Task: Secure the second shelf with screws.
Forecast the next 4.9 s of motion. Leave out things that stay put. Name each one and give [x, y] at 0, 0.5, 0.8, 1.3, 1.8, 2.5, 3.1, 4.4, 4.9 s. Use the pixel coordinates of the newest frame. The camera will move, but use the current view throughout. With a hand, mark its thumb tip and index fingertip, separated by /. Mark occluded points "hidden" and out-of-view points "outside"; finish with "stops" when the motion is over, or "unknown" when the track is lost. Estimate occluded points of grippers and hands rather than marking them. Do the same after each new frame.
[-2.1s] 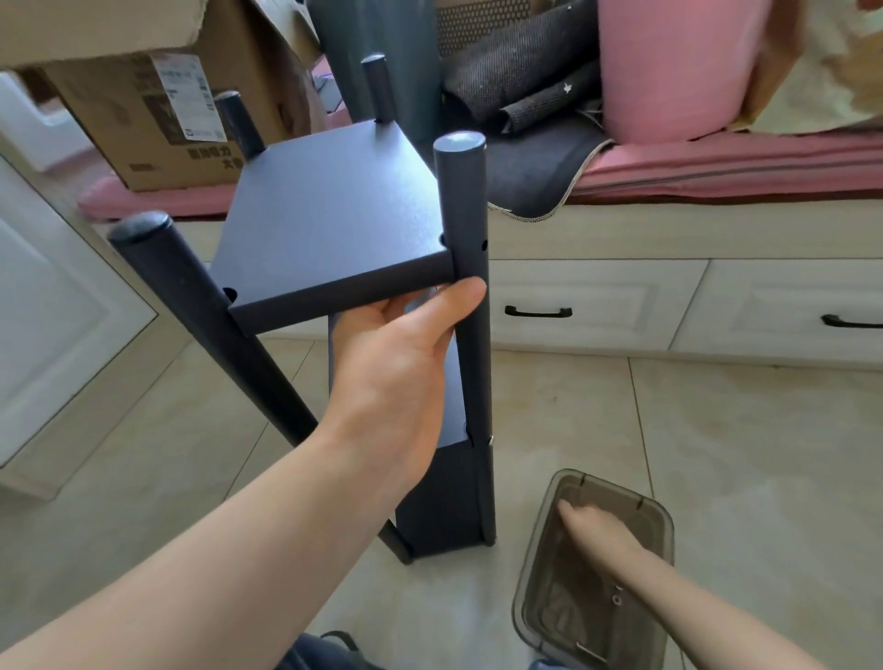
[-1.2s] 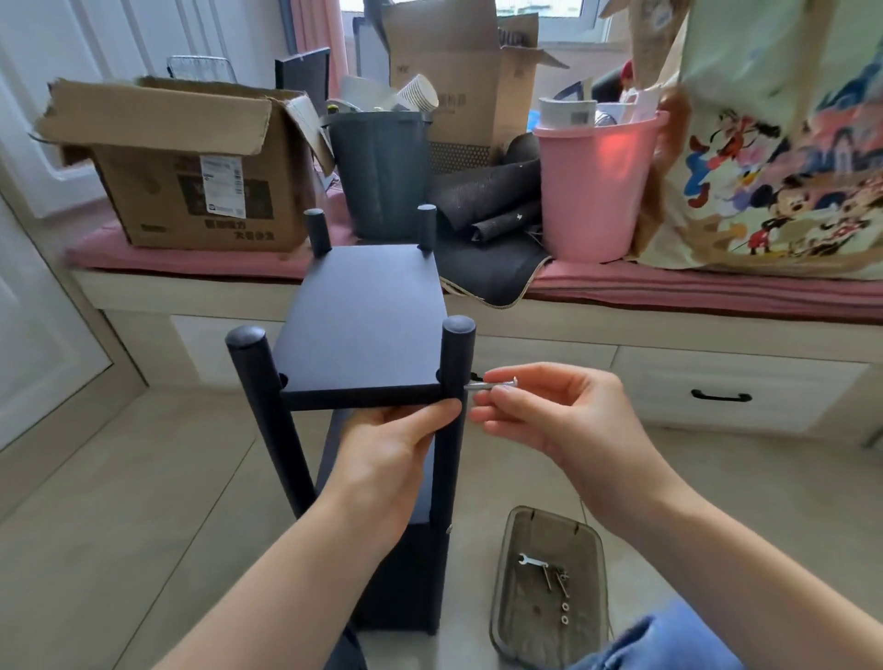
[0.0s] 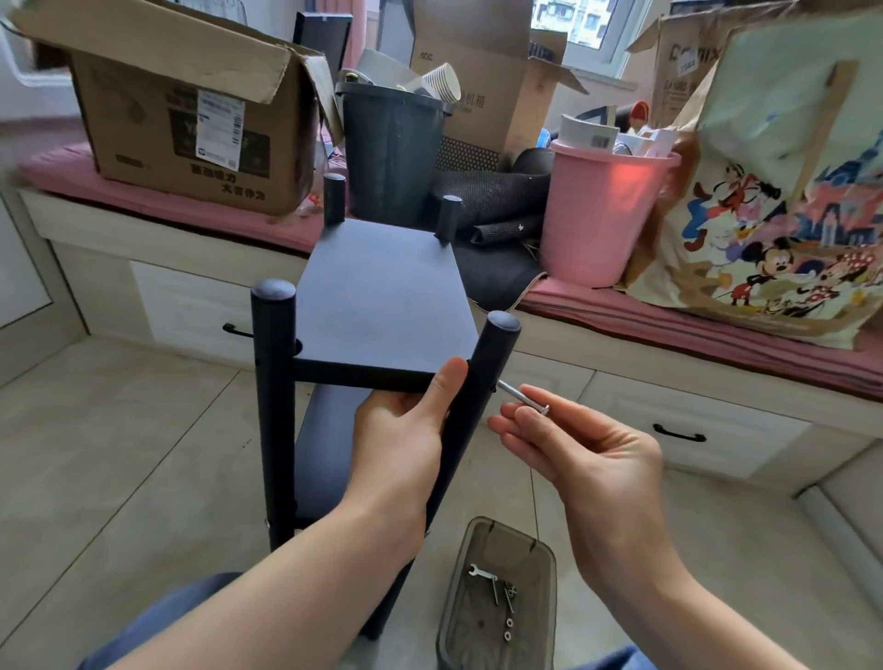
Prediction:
black three-tier shelf rack: [362, 421] [359, 419] [358, 419] [359, 418] [357, 417] [358, 415] [351, 411] [361, 400] [357, 390]
long silver screw: [523, 398] [518, 404] [514, 405] [496, 394] [499, 397] [495, 393] hidden hidden hidden
left hand: [459, 358]/[466, 366] [461, 357]/[454, 362] [457, 361]/[456, 369] [452, 356]/[450, 374] [453, 358]/[451, 374] [451, 354]/[455, 368] [421, 326]/[442, 347] [419, 315]/[423, 320] [416, 308]/[420, 305]
right hand: [518, 414]/[518, 393] [515, 424]/[513, 400] [510, 429]/[507, 404] [485, 402]/[477, 419] [487, 406]/[506, 427] [480, 405]/[488, 378] [454, 404]/[459, 332] [455, 394]/[449, 326] [457, 388]/[453, 321]

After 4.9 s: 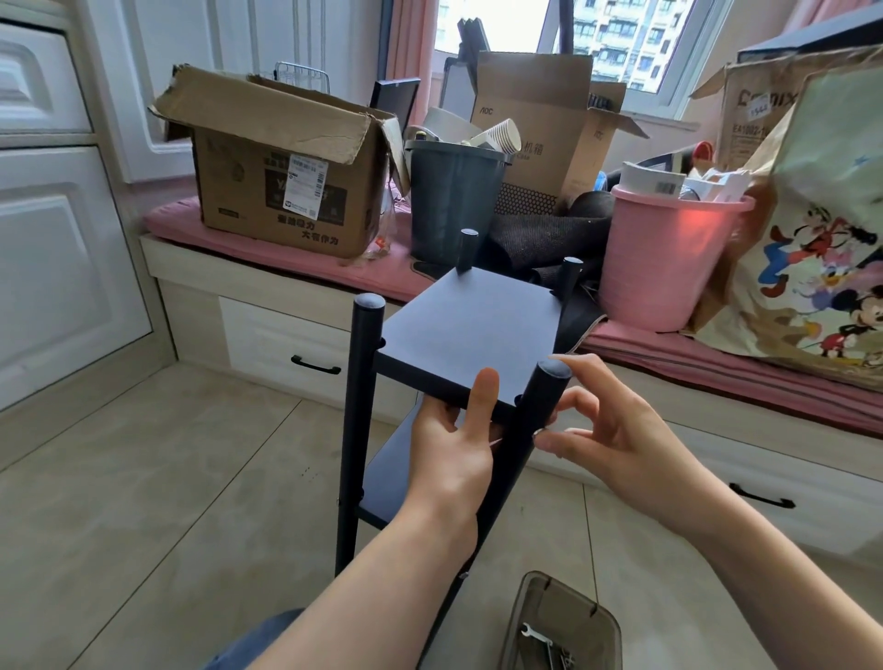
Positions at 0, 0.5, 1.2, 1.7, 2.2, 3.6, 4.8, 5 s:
black three-tier shelf rack: [435, 439] [438, 433] [449, 432] [453, 440] [445, 455] [424, 446] [443, 445] [471, 450]
left hand: [495, 362]/[495, 358] [501, 360]/[506, 356] [503, 383]/[507, 377] [454, 378]/[426, 374] [383, 386]/[363, 356] [378, 401]/[380, 357] [387, 400]/[395, 356] [379, 386]/[385, 348]
right hand: [532, 443]/[530, 377] [525, 436]/[529, 363] [525, 438]/[549, 354] [477, 444]/[473, 379] [397, 447]/[418, 389] [442, 383]/[421, 362] [444, 363]/[421, 368] [438, 371]/[419, 373]

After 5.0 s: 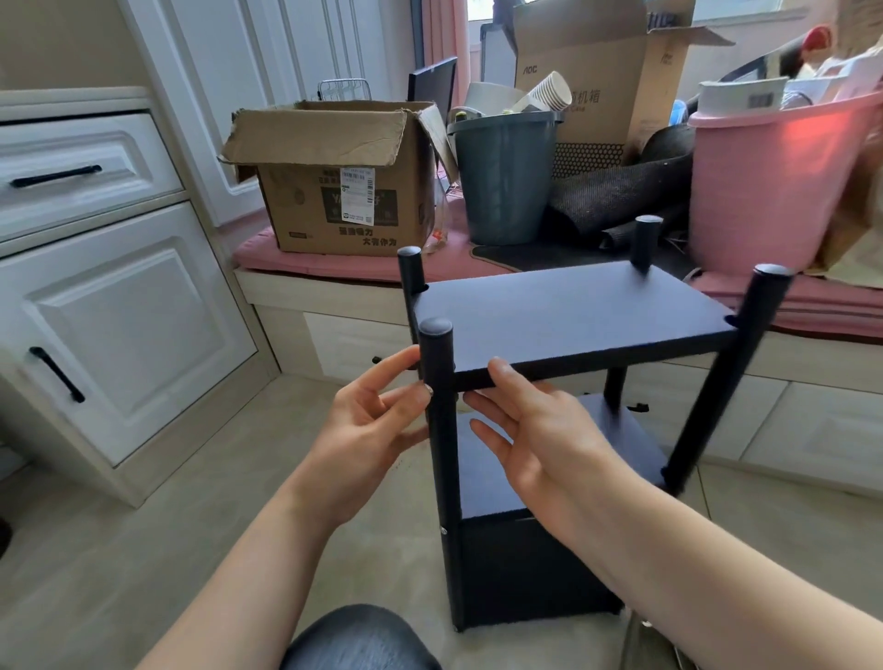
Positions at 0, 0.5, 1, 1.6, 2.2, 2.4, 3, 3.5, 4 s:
black three-tier shelf rack: [538, 442] [563, 437] [564, 435] [616, 472] [673, 442] [688, 441] [703, 438] [676, 452] [601, 488]
left hand: [433, 385]/[436, 346] [451, 379]/[461, 342] [450, 373]/[456, 330] [516, 399]/[511, 348] [642, 412]/[646, 380] [665, 411]/[666, 377] [676, 417]/[679, 379] [631, 410]/[631, 372] [513, 423]/[509, 370]
right hand: [491, 362]/[475, 366] [512, 352]/[504, 352] [523, 370]/[506, 377] [665, 570]/[656, 573] [694, 667]/outside outside outside [678, 624]/[669, 617] [626, 467]/[613, 465]

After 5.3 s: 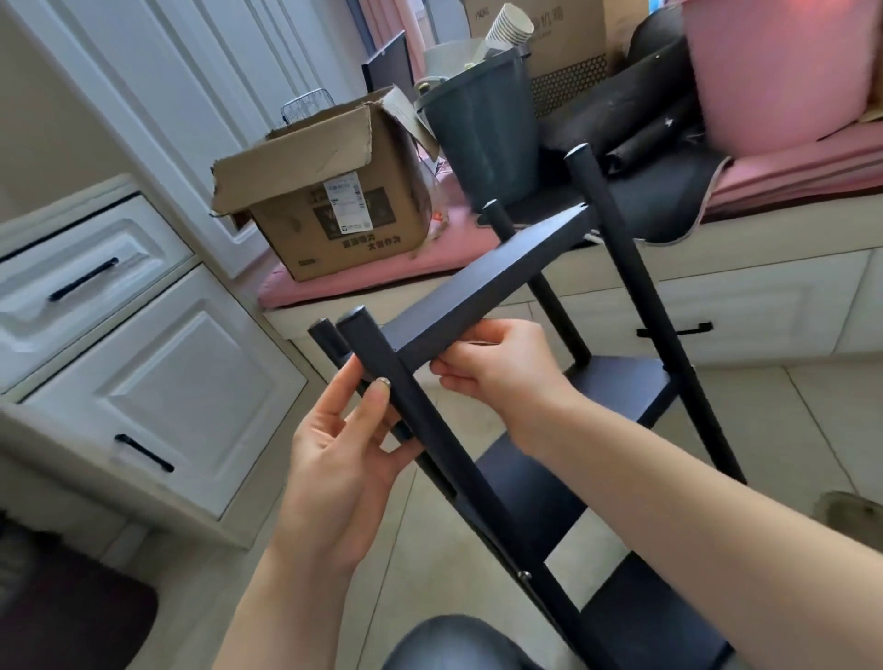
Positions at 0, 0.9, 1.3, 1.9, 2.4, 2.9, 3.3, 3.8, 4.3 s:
black three-tier shelf rack: [552, 442] [487, 400] [486, 395] [498, 386] [502, 386] [507, 384] [506, 383] [519, 383] [525, 398]
left hand: [390, 390]/[401, 345] [325, 378]/[346, 356] [334, 369]/[347, 347] [345, 362]/[363, 338] [353, 356]/[362, 337] [355, 361]/[375, 339] [355, 362]/[378, 339] [369, 344]/[383, 320] [372, 349]/[381, 333]
right hand: [433, 344]/[430, 337] [364, 374]/[353, 372] [357, 364]/[341, 360] [364, 355]/[349, 351] [365, 357]/[352, 350] [373, 354]/[357, 349] [369, 354]/[353, 355] [383, 333]/[362, 336] [393, 341]/[377, 345]

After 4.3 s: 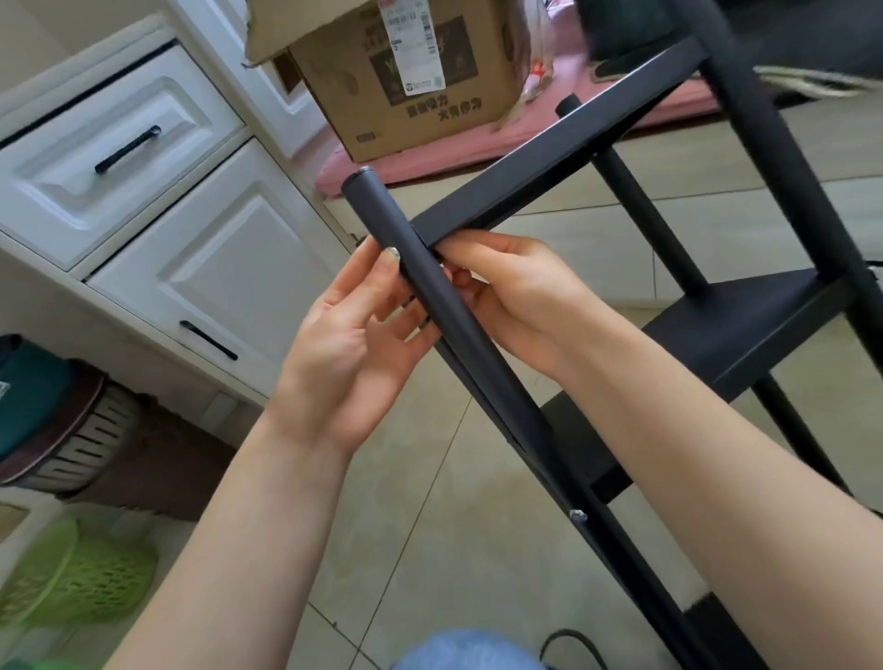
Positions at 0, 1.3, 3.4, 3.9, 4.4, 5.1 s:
black three-tier shelf rack: [648, 366] [865, 445] hidden hidden hidden outside
left hand: [402, 259]/[420, 233] [515, 222]/[524, 116] unknown
right hand: [442, 248]/[419, 252] outside/[877, 269] unknown

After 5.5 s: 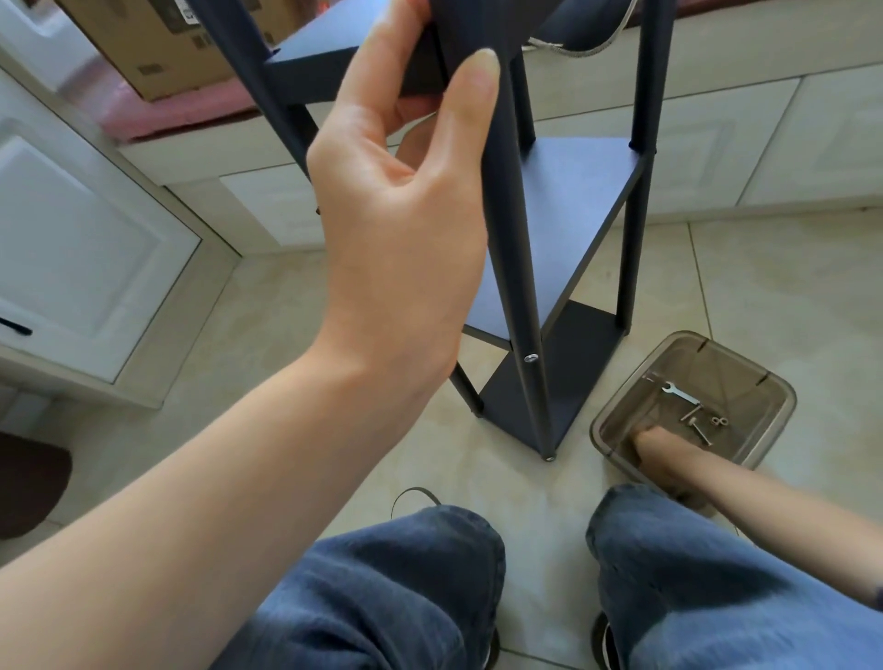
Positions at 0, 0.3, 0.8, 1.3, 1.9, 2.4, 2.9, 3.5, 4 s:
black three-tier shelf rack: [545, 232] [549, 227] [535, 215] [408, 309] [301, 280] [299, 232] [303, 222] stops
small silver nut: hidden hidden hidden [444, 160] [206, 162] [140, 175] hidden hidden hidden
left hand: [489, 90]/[458, 24] [499, 83]/[472, 10] [479, 74]/outside [307, 124]/[256, 4] [53, 194]/[87, 130] [64, 180]/[86, 142] [55, 173]/[91, 147] [55, 175]/[88, 142] [62, 174]/[95, 140]
right hand: [644, 450]/[639, 442] [646, 454]/[637, 450] [628, 412]/[636, 419] [464, 154]/[444, 161] [201, 145]/[193, 162] [151, 187]/[138, 175] [123, 178]/[115, 166] [122, 175]/[89, 156] [112, 157]/[91, 156]

